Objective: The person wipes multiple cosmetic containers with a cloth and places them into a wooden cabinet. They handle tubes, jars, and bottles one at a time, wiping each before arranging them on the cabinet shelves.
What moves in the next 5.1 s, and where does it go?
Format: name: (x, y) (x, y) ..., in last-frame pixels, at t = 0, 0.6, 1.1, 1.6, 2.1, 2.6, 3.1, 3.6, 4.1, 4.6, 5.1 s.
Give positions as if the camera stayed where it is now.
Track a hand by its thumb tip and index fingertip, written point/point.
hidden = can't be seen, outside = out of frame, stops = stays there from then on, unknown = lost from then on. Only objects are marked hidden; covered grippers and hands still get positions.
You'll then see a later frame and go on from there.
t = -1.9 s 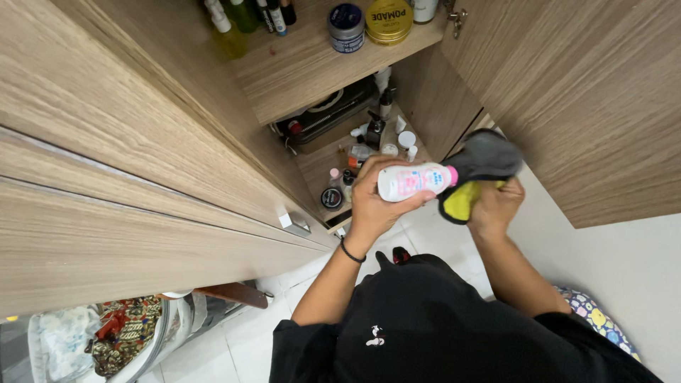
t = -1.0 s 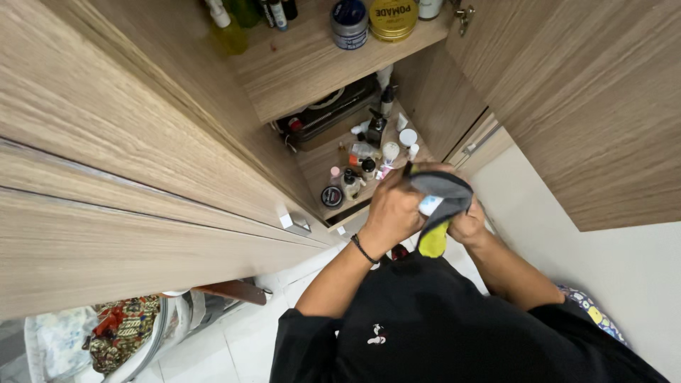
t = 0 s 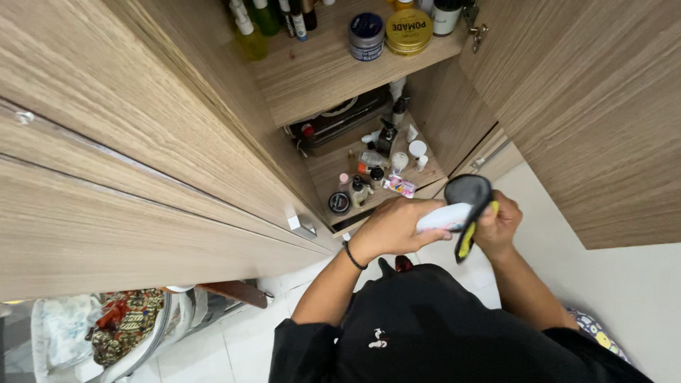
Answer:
white baby powder bottle with pink cap: (444, 219) (353, 73) outside outside outside outside stops
grey and yellow cloth: (469, 207) (491, 226) (497, 230) (490, 217) (483, 218) (486, 207) (480, 212) (481, 194) (501, 192) (454, 202) (434, 239)
cream lotion bottle with black pump: (359, 191) (359, 191) (359, 191) (359, 191) (359, 191) (359, 191) (359, 191) (362, 185) (365, 178) (428, 204) (428, 224)
left hand: (451, 240)/(451, 212) (367, 92)/(351, 85) outside outside outside outside outside (369, 132)/(365, 127) (373, 188)/(357, 159) (422, 198)/(421, 190) (451, 230)/(459, 214)
right hand: (491, 208)/(482, 209) (507, 219)/(496, 199) (519, 215)/(502, 204) (519, 197)/(502, 188) (512, 193)/(495, 185) (512, 176)/(498, 168) (505, 184)/(497, 175) (523, 189)/(516, 177) (527, 196)/(531, 178) (462, 230)/(468, 191) (430, 255)/(415, 219)

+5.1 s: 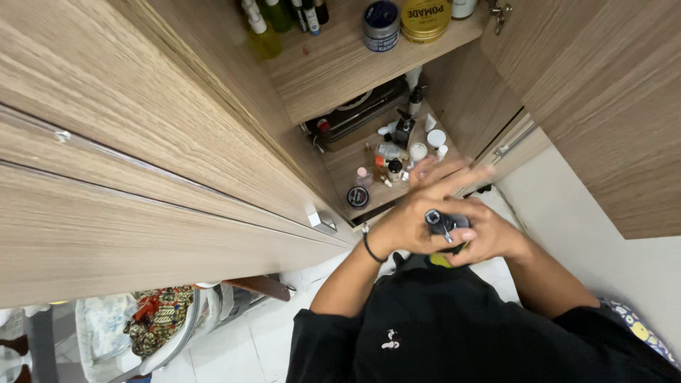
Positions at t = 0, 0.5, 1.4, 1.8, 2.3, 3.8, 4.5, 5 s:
grey and yellow cloth: (451, 240) (454, 218) (452, 186) (432, 258) (466, 228) (439, 213) (441, 244) (466, 181)
cream lotion bottle with black pump: (445, 226) (438, 216) (399, 193) (414, 225) (424, 215) (421, 222) (424, 215) (414, 176)
left hand: (470, 235)/(479, 218) (451, 202)/(457, 209) (388, 168)/(403, 176) (389, 182)/(393, 206) (377, 163)/(384, 178) (434, 203)/(437, 217) (418, 180)/(420, 196) (438, 185)/(425, 160)
right hand: (447, 257)/(432, 221) (429, 242)/(430, 202) (411, 212)/(423, 184) (457, 238)/(415, 217) (460, 234)/(440, 202) (423, 236)/(429, 202) (439, 248)/(418, 221) (491, 162)/(471, 156)

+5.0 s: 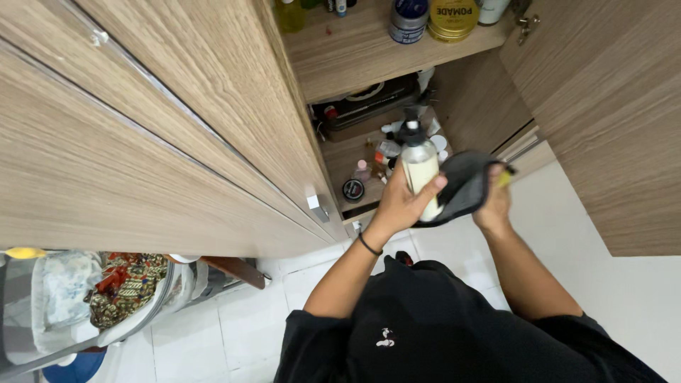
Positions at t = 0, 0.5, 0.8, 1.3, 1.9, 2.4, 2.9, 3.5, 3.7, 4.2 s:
grey and yellow cloth: (466, 185) (460, 175) (475, 173) (489, 166) (481, 172) (468, 169) (464, 176) (487, 185) (490, 194) (504, 213)
cream lotion bottle with black pump: (421, 172) (449, 198) (458, 202) (450, 182) (450, 181) (437, 181) (437, 187) (409, 162) (401, 108) (419, 25)
left hand: (446, 183)/(434, 158) (454, 217)/(438, 184) (457, 223)/(448, 203) (451, 206)/(432, 168) (433, 207)/(438, 172) (405, 199)/(427, 178) (408, 204)/(428, 183) (417, 188)/(392, 158) (403, 144)/(379, 114) (420, 62)/(390, 29)
right hand: (494, 169)/(474, 161) (475, 156)/(462, 160) (514, 141)/(489, 166) (556, 154)/(500, 136) (508, 153)/(505, 144) (481, 160)/(481, 148) (479, 158)/(476, 158) (551, 165)/(530, 161) (538, 178)/(518, 180) (534, 196)/(524, 188)

